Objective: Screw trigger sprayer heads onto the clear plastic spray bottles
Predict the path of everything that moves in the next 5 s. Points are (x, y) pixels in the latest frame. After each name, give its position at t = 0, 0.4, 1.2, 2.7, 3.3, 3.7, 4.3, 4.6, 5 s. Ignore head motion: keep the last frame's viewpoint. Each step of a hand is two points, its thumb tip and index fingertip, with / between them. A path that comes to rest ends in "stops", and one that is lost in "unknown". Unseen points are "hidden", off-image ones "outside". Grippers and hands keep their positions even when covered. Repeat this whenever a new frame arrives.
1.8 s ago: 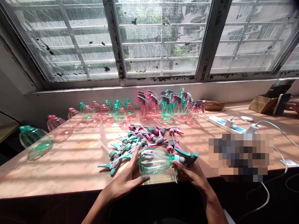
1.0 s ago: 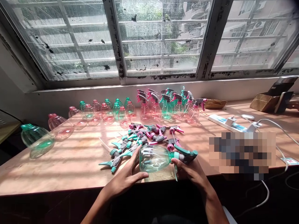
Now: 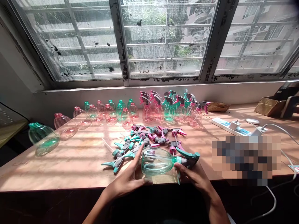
right hand: (175, 162)/(173, 154) (175, 163)/(172, 154) (176, 161)/(176, 159) (177, 160)/(175, 159) (177, 161)/(175, 154) (177, 161)/(175, 159) (178, 159)/(174, 157) (177, 161)/(175, 159) (177, 161)/(175, 160)

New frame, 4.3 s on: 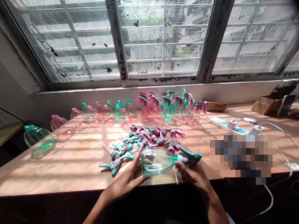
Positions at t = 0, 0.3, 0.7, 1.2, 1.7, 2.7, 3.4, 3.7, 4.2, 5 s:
right hand: (176, 160)/(173, 157) (175, 162)/(173, 159) (175, 162)/(173, 161) (176, 162)/(175, 159) (176, 164)/(176, 161) stops

